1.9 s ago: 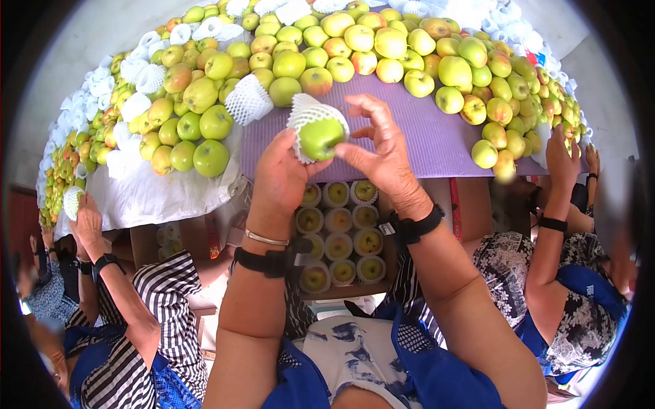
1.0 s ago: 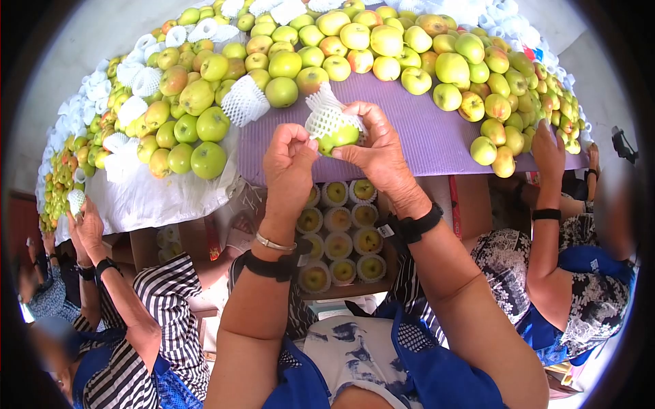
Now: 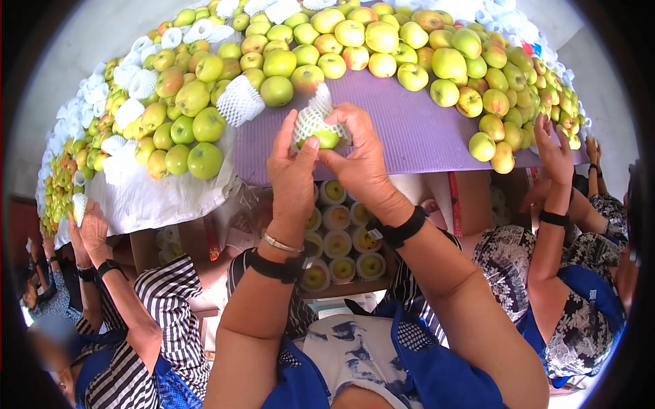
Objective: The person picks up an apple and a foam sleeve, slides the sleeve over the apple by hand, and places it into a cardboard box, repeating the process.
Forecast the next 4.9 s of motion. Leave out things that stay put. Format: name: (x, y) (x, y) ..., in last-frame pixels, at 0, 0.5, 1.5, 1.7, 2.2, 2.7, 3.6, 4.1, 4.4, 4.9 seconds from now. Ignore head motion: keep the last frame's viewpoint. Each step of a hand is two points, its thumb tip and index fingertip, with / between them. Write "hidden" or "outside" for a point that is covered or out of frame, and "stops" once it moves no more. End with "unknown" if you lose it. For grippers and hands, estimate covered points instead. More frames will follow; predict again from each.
green apple: (319, 131) (302, 138) (315, 156) (318, 155) (318, 155) (302, 136) (307, 140) (331, 155) (331, 167) (295, 135)
white foam net sleeve: (316, 118) (308, 128) (321, 150) (324, 148) (319, 148) (302, 132) (305, 139) (327, 155) (330, 166) (301, 141)
left hand: (316, 140)/(299, 115) (280, 124)/(300, 112) (296, 142)/(307, 131) (292, 140)/(305, 129) (318, 153)/(311, 129) (278, 142)/(297, 125) (275, 143)/(292, 111) (302, 155)/(320, 129) (292, 163)/(321, 136) (268, 145)/(294, 119)
right hand: (320, 149)/(329, 119) (334, 137)/(349, 105) (330, 132)/(340, 122) (330, 134)/(335, 125) (334, 138)/(328, 125) (308, 163)/(297, 153) (330, 132)/(349, 116) (340, 127)/(337, 124) (349, 117)/(337, 125) (337, 130)/(331, 130)

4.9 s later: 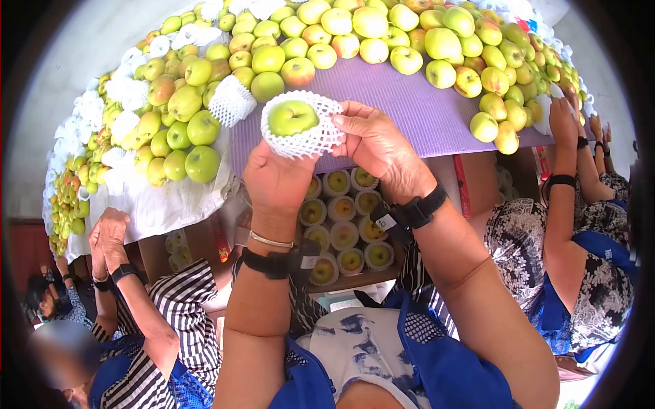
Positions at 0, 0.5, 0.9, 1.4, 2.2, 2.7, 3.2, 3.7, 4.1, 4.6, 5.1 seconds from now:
green apple: (293, 122) (288, 128) (298, 132) (301, 128) (303, 129) (291, 124) (288, 137) (288, 132) (308, 138) (312, 159) (303, 173)
white foam net sleeve: (300, 127) (289, 132) (299, 133) (307, 129) (304, 133) (291, 128) (294, 139) (289, 136) (306, 142) (308, 163) (298, 178)
left hand: (267, 134)/(291, 107) (267, 141)/(294, 112) (274, 138)/(295, 109) (280, 131)/(298, 110) (274, 131)/(305, 108) (264, 128)/(294, 105) (261, 127)/(295, 113) (263, 126)/(286, 110) (281, 128)/(309, 109) (298, 133)/(318, 121) (258, 125)/(317, 119)
right hand: (335, 112)/(328, 113) (332, 113)/(330, 116) (338, 111)/(339, 116) (346, 111)/(339, 113) (339, 109)/(333, 114) (306, 147)/(319, 88) (336, 110)/(321, 90) (322, 126)/(322, 88) (330, 118)/(319, 98) (327, 116)/(310, 106) (307, 183)/(295, 107)

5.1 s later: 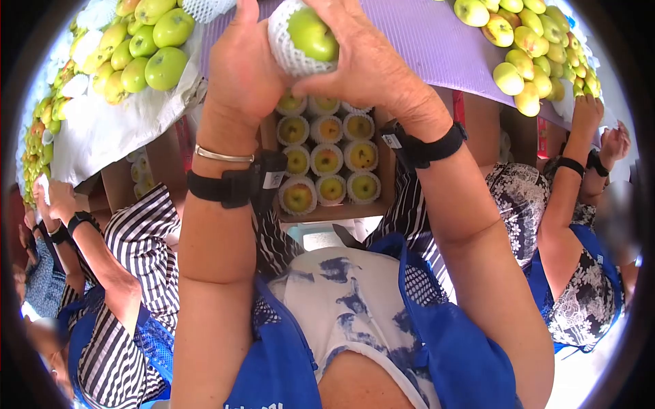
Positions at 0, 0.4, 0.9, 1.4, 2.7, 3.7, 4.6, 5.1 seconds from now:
green apple: (309, 37) (323, 56) (333, 173) (327, 187) (342, 195) stops
white foam net sleeve: (301, 40) (311, 63) (329, 175) (324, 189) (342, 196) stops
white foam net sleeve: (208, 6) (208, 6) (208, 6) (208, 6) (208, 6) (234, 27) (324, 33) (292, 32)
left hand: (242, 2)/(327, 2) (192, 16)/(282, 18) (141, 56)/(233, 45) (142, 65)/(223, 60) (184, 51)/(235, 53) (201, 42)/(195, 43) (302, 29)/(287, 24) (262, 24)/(274, 15)
right hand: (298, 81)/outside (309, 98)/(304, 11) (331, 195)/(325, 153) (330, 203)/(319, 168) (332, 195)/(320, 168) (235, 50)/(241, 34) outside/(359, 1) (330, 7)/outside

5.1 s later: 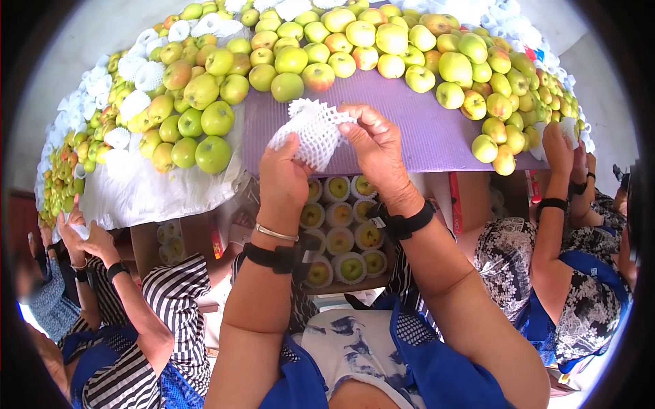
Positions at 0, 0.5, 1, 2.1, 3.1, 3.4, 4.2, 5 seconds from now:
white foam net sleeve: (311, 134) (319, 146) (309, 144) (314, 145) (282, 182) (269, 193) (294, 155) (309, 146)
left hand: (293, 133)/(299, 123) (299, 133)/(300, 118) (286, 127)/(292, 118) (297, 122)/(308, 114) (206, 145)/(252, 178) (184, 148)/(225, 181) (207, 135)/(255, 109) (284, 141)/(288, 132)
right hand: (340, 126)/(337, 116) (336, 122)/(336, 104) (348, 126)/(359, 115) (324, 158)/(328, 144) (293, 183)/(305, 177) (288, 203)/(296, 195) (311, 166)/(321, 158) (328, 155)/(338, 136)

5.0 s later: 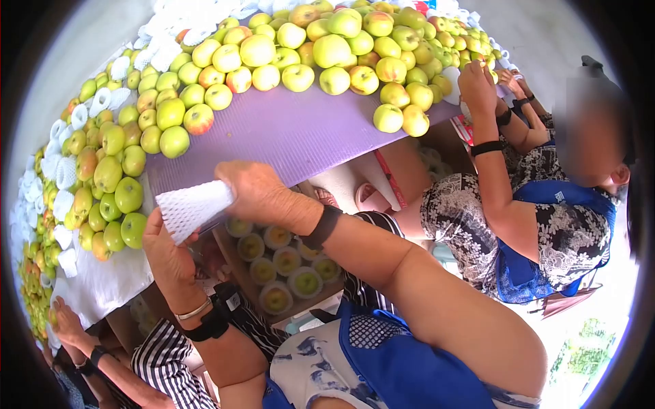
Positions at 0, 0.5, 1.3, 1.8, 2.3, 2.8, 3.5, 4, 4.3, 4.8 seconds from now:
white foam net sleeve: (194, 208) (184, 189) (183, 189) (181, 191) (168, 190) (173, 188) (164, 182) (151, 198) (167, 185) (181, 181)
yellow-green apple with blush: (388, 118) (388, 118) (384, 116) (339, 112) (186, 183) (205, 164) (192, 180) (201, 172) (191, 207) (205, 185)
left hand: (175, 211)/(176, 198) (154, 211)/(158, 198) (151, 210)/(157, 197) (158, 207)/(159, 196) (162, 190)/(156, 196) (166, 187)/(163, 194) (155, 192)/(166, 181) (148, 197)/(146, 196) (171, 193)/(165, 200) (177, 191)/(172, 184)
right hand: (220, 204)/(223, 181) (309, 118)/(329, 93) (376, 123)/(397, 106) (342, 118)/(335, 98) (201, 206)/(171, 160) (217, 161)/(187, 151) (204, 192)/(190, 154) (203, 194)/(190, 159) (196, 225)/(178, 188) (201, 208)/(197, 173)

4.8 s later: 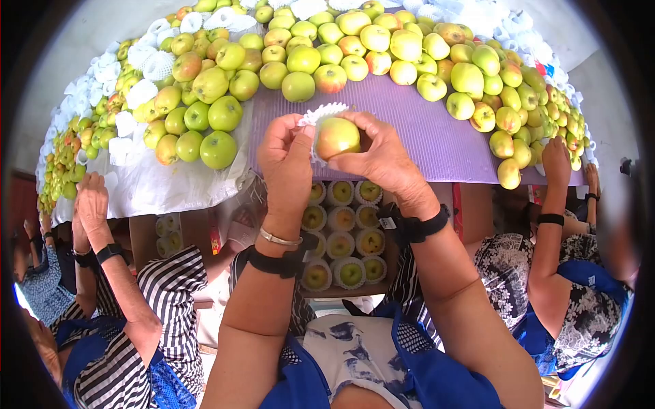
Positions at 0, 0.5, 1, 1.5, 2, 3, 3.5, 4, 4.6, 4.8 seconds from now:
white foam net sleeve: (319, 123) (339, 117) (332, 129) (333, 132) (311, 132) (327, 130) (332, 138) (333, 139) (320, 125) (325, 120)
yellow-green apple with blush: (338, 139) (349, 128) (336, 133) (339, 137) (308, 135) (318, 135) (325, 142) (328, 146) (319, 129) (323, 126)
left hand: (311, 130)/(308, 121) (336, 142)/(326, 125) (318, 131)/(315, 111) (314, 136)/(312, 130) (314, 141)/(300, 117) (310, 133)/(306, 115) (317, 138)/(315, 118) (328, 146)/(318, 122) (292, 137)/(302, 119) (294, 133)/(314, 116)
right hand: (330, 157)/(334, 125) (339, 142)/(361, 104) (338, 144)/(339, 100) (329, 151)/(333, 114) (323, 157)/(329, 115) (360, 118)/(367, 113) (352, 125)/(351, 124) (348, 127)/(347, 115) (316, 159)/(310, 145) (316, 157)/(312, 142)

